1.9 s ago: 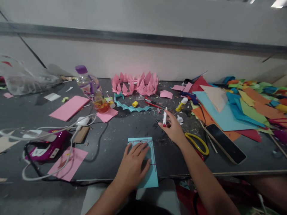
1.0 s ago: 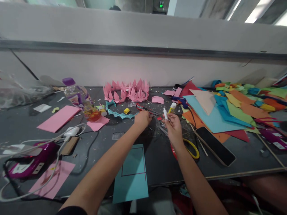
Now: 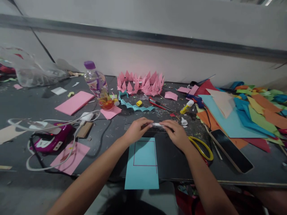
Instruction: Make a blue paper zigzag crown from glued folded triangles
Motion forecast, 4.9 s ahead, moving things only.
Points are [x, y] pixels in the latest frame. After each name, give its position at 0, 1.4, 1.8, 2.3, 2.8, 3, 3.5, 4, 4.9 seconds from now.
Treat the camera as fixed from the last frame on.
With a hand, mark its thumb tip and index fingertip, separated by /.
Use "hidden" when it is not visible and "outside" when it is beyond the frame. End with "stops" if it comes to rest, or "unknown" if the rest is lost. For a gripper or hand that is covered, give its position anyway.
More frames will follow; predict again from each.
light blue paper with drawn rectangle: [142, 162] [142, 162] [142, 163] [149, 165] [152, 133] [152, 139] [152, 148] [150, 144] [153, 120]
white marker pen: [159, 125] [155, 122] [165, 118] stops
small marker cap: [151, 124] [146, 121] [155, 117] [156, 118] [156, 117] [156, 117] [156, 117] [156, 117] hidden
scissors with red and yellow handles: [195, 146] [195, 146] [195, 146] [195, 146] [195, 146] [195, 146] [195, 146] [195, 146] [189, 139]
left hand: [151, 126]/[154, 123] [152, 123]/[153, 120] [155, 141]/[154, 134] [154, 143]/[152, 140] [145, 118]/[142, 117] [150, 126]/[150, 124] [153, 134]/[154, 136] [151, 134]/[150, 133] [144, 118]/[149, 116]
right hand: [164, 126]/[158, 125] [164, 124]/[161, 123] [174, 119]/[173, 118] [173, 119]/[171, 119] [164, 128]/[163, 131] [162, 130]/[163, 135] [159, 134]/[156, 137] [162, 128]/[158, 132] [191, 147]/[193, 143]

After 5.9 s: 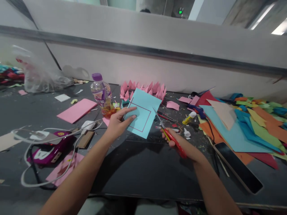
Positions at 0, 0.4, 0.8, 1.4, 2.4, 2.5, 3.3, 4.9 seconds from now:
light blue paper with drawn rectangle: [143, 113] [145, 117] [145, 122] [146, 128] [145, 137] [145, 137] [145, 138] [145, 133]
scissors with red and yellow handles: [167, 133] [168, 134] [168, 135] [168, 136] [168, 138] [168, 138] [169, 139] [170, 133]
left hand: [135, 117]/[136, 109] [138, 120]/[139, 112] [140, 123]/[141, 114] [142, 127]/[144, 119] [143, 135]/[147, 127] [143, 135]/[148, 127] [144, 136]/[148, 129] [144, 132]/[146, 121]
right hand: [166, 132]/[161, 137] [166, 139]/[164, 137] [168, 142]/[165, 138] [168, 143]/[165, 139] [170, 146]/[167, 142] [170, 146]/[167, 142] [171, 146]/[168, 142] [170, 140]/[165, 135]

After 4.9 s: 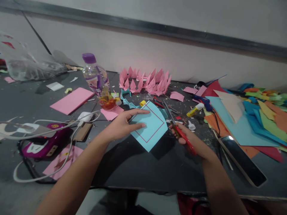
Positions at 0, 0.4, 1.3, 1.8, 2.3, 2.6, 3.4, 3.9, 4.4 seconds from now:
light blue paper with drawn rectangle: [148, 126] [150, 128] [153, 153] [153, 153] [153, 151] [152, 152] [157, 148] [143, 125] [154, 133]
scissors with red and yellow handles: [175, 126] [179, 124] [181, 119] [177, 122] [181, 123] stops
left hand: [147, 126]/[149, 113] [148, 126]/[152, 119] [157, 141]/[156, 145] [157, 139]/[158, 143] [157, 137]/[159, 137] [155, 138]/[155, 141] [159, 136]/[162, 137] [137, 111]/[138, 111] [150, 121]/[148, 117]
right hand: [174, 133]/[169, 128] [174, 131]/[171, 127] [178, 124]/[182, 120] [176, 125]/[178, 123] [161, 137]/[158, 139] [159, 138]/[156, 142] [164, 135]/[161, 138] [183, 121]/[182, 122] [167, 131]/[170, 136]

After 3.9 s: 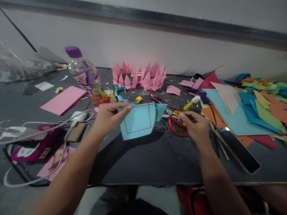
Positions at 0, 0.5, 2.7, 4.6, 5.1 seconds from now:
light blue paper with drawn rectangle: [138, 121] [150, 129] [129, 99] [131, 103] [131, 103]
scissors with red and yellow handles: [175, 120] [176, 118] [175, 120] hidden [164, 127]
left hand: [130, 107]/[132, 107] [144, 116]/[143, 112] [131, 108]/[125, 95] [134, 110]/[131, 97] [134, 111]/[131, 97]
right hand: [179, 114]/[178, 116] [163, 125]/[166, 131] [175, 133]/[164, 124] unknown

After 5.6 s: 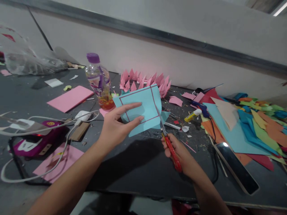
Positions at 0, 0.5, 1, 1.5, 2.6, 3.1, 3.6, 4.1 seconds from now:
light blue paper with drawn rectangle: [139, 110] [139, 111] [140, 112] [141, 113] [146, 118] [148, 120] stops
left hand: [141, 117]/[139, 105] [141, 118]/[140, 106] [142, 119]/[140, 107] [144, 119]/[141, 108] [147, 124]/[145, 113] [150, 127]/[148, 115] stops
right hand: [163, 144]/[161, 145] [162, 147]/[162, 145] [162, 146]/[163, 146] [163, 145]/[163, 145] [166, 132]/[162, 143] [166, 131]/[160, 141] [167, 130]/[163, 143] [165, 134]/[162, 141]

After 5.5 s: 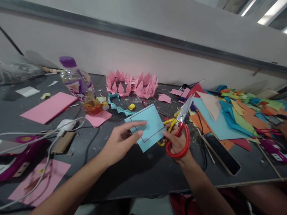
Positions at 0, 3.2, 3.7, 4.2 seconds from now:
light blue paper with drawn rectangle: [147, 127] [130, 115] stops
scissors with red and yellow handles: [179, 124] hidden [157, 134] [156, 134]
left hand: [144, 132]/[146, 124] [133, 125]/[133, 116] stops

